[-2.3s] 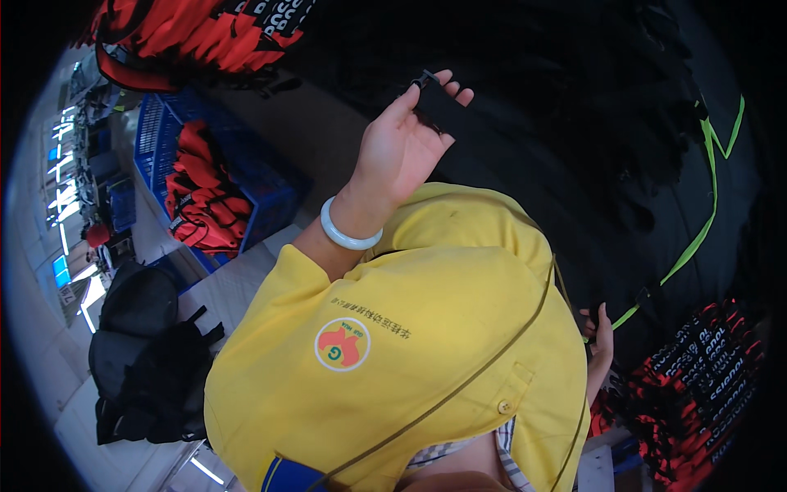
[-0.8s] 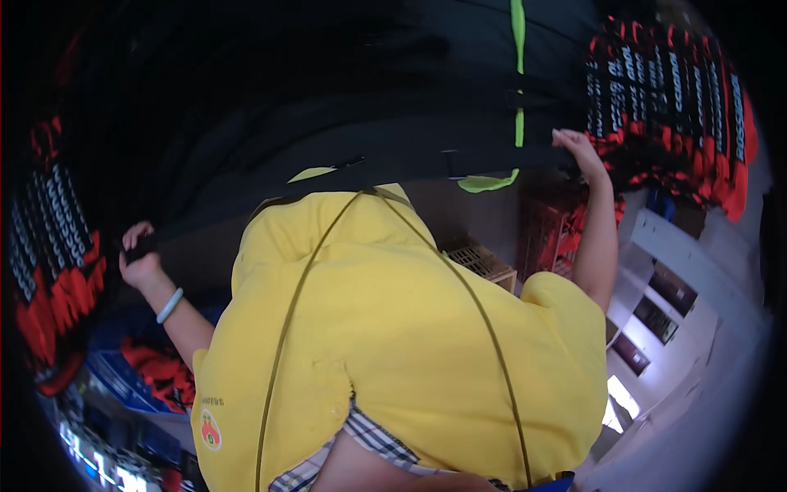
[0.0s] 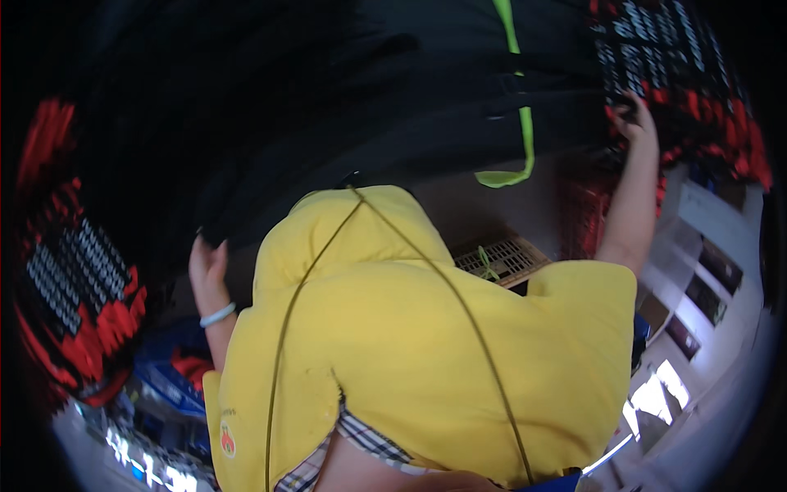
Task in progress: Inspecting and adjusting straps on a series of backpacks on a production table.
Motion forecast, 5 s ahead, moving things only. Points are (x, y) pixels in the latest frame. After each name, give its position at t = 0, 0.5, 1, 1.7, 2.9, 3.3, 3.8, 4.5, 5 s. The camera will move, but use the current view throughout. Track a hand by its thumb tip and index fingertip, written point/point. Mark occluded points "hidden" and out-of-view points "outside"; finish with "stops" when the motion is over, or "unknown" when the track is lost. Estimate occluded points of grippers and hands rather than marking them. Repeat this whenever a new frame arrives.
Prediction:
black webbing strap: (406, 160) (361, 170) hidden hidden hidden hidden hidden hidden hidden
black webbing strap: hidden hidden (265, 102) (288, 179) (265, 215) (288, 194) (297, 180) (307, 166) (291, 168)
left hand: (199, 231)/(204, 222) (240, 216)/(244, 211) (253, 213)/(260, 195) (197, 219)/(208, 211) (146, 270)/(132, 255) (137, 281)/(138, 270) (133, 293)/(138, 256) (141, 278)/(144, 255) (156, 260)/(165, 262)
right hand: (629, 90)/(623, 91) (431, 20)/(421, 16) (213, 131)/(218, 124) (271, 162)/(279, 189) (297, 205)/(299, 209) (458, 139)/(452, 130) (536, 123)/(535, 125) (541, 110)/(530, 109) (539, 124)/(516, 117)

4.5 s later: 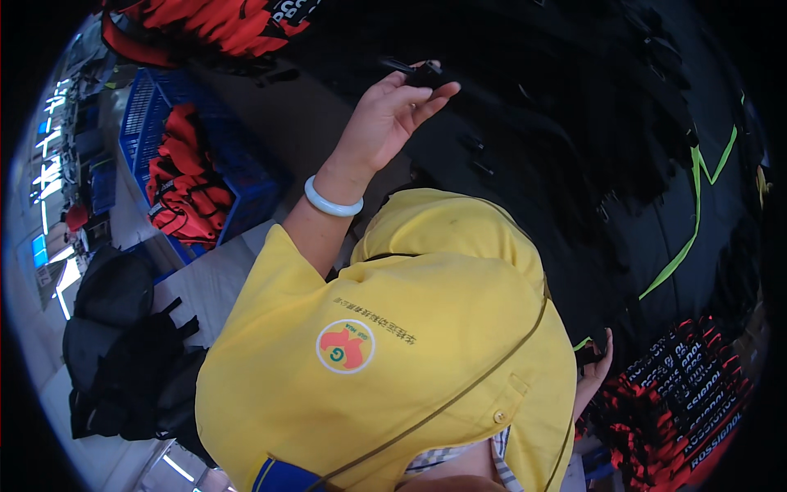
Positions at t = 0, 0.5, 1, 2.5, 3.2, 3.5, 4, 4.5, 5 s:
black webbing strap: (516, 197) (511, 183) (490, 194) (546, 232) hidden hidden hidden hidden hidden
black webbing strap: hidden hidden hidden hidden (578, 197) (541, 216) (519, 203) (521, 196) (512, 197)
left hand: (410, 65)/(433, 64) (412, 76)/(407, 86) (292, 11)/(285, 21) (461, 148)/(462, 153) (534, 158)/(540, 178) (533, 130)/(538, 117) (463, 126)/(478, 95) (469, 96)/(473, 78) (475, 97)/(478, 96)
right hand: (611, 335)/(606, 327) (609, 343)/(603, 325) (592, 326)/(582, 328) (666, 319)/(669, 320) (573, 205)/(591, 185) (544, 251)/(556, 239) (603, 283)/(614, 256) (614, 286)/(625, 273) (603, 287)/(611, 271)

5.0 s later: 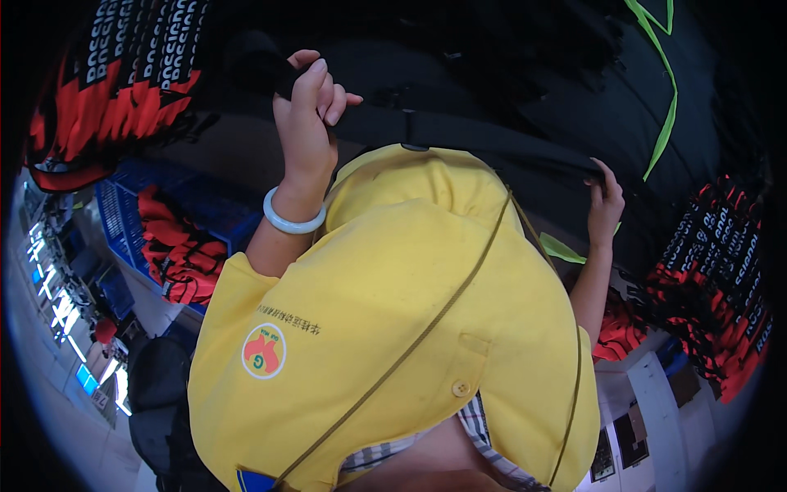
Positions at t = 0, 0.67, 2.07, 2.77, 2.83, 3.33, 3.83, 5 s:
black webbing strap: (437, 129) (466, 152) (435, 135) (448, 142) (448, 143) (443, 149) stops
thread snips: hidden hidden hidden hidden hidden (538, 228) (499, 153) (513, 151)
left hand: (321, 61)/(331, 56) (432, 170)/(434, 156) (455, 143)/(442, 140) (454, 128)/(455, 125) (455, 130)/(456, 125) (456, 133)/(455, 125) (450, 139)/(450, 133) (458, 138)/(459, 133)
right hand: (595, 180)/(597, 160) (625, 159)/(634, 132) (502, 133)/(505, 132) (488, 194)/(494, 211) (488, 191)/(494, 209) (541, 231)/(535, 219) (488, 164)/(509, 152) (502, 158)/(517, 149)

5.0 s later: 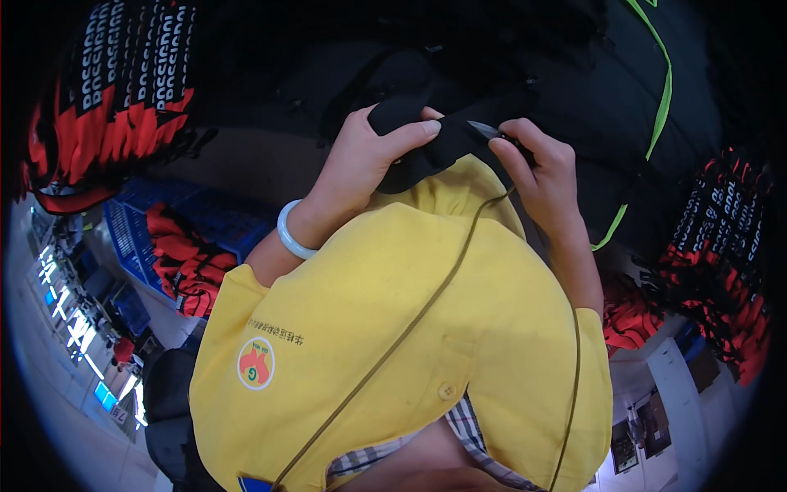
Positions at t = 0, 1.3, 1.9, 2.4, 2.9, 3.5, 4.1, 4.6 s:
black webbing strap: (438, 145) (443, 107) (469, 114) (477, 123) (491, 138) (528, 154) hidden hidden
left hand: (436, 127)/(439, 123) (236, 93)/(251, 72) (248, 96)/(270, 67) (252, 91)/(285, 63) (179, 94)/(194, 79) (365, 83)/(367, 90) (376, 103)/(387, 103) (378, 13)/(426, 20)
right hand: (487, 144)/(502, 133) (676, 193)/(676, 175) (664, 228)/(663, 216) (657, 236)/(656, 226) (678, 240)/(678, 228) (703, 241)/(698, 244) (443, 55)/(443, 42) (488, 33)/(460, 6)

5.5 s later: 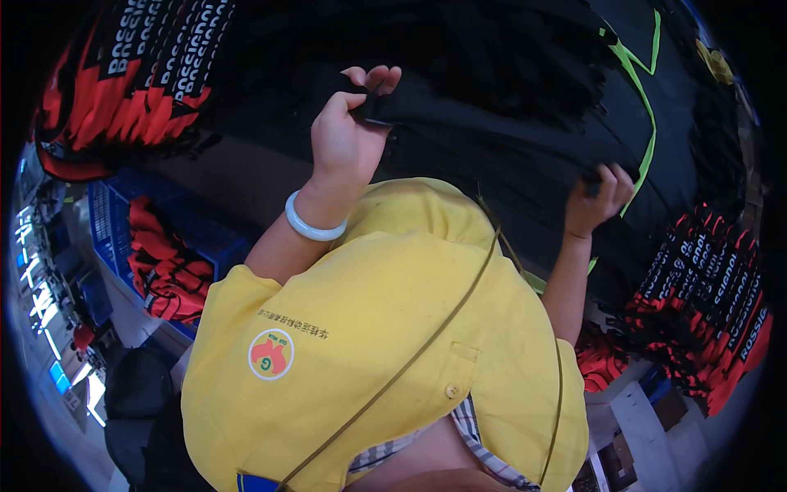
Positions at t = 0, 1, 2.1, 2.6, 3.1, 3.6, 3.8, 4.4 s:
black webbing strap: (486, 139) (500, 153) (463, 169) (441, 168) (458, 177) (523, 196) (544, 197) hidden
left hand: (359, 96)/(359, 78) (300, 89)/(298, 83) (277, 97)/(278, 96) (243, 105)/(257, 78) (250, 108)/(276, 98) (339, 95)/(342, 112) (374, 104)/(381, 119) (379, 111)/(390, 115)
right hand: (592, 172)/(597, 165) (648, 202)/(645, 168) (638, 240)/(638, 240) (650, 279)/(648, 270) (660, 261)/(653, 252) (686, 295)/(679, 293) (686, 291)/(685, 298) (507, 1)/outside

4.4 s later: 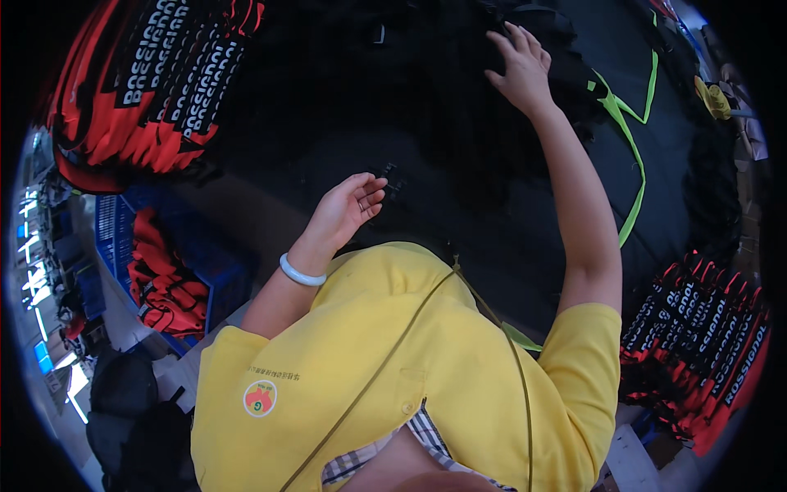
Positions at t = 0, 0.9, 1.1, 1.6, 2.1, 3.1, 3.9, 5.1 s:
black webbing strap: hidden (433, 233) (417, 216) (414, 204) (421, 219) hidden hidden hidden
black webbing strap: hidden hidden hidden hidden hidden hidden (471, 280) (438, 254)
left hand: (362, 175)/(372, 179) (396, 192)/(429, 192) (322, 154)/(342, 151) (232, 150)/(247, 132) (211, 152)/(218, 144) (346, 202)/(352, 201) (419, 150)/(431, 163) (437, 269)/(444, 237)
right hand: (494, 61)/(496, 36) (427, 251)/(448, 229) (456, 260)/(474, 231) (609, 311)/(611, 301) (606, 336)/(608, 322) (522, 162)/(519, 153) (472, 293)/(450, 269) (452, 256)/(451, 241)

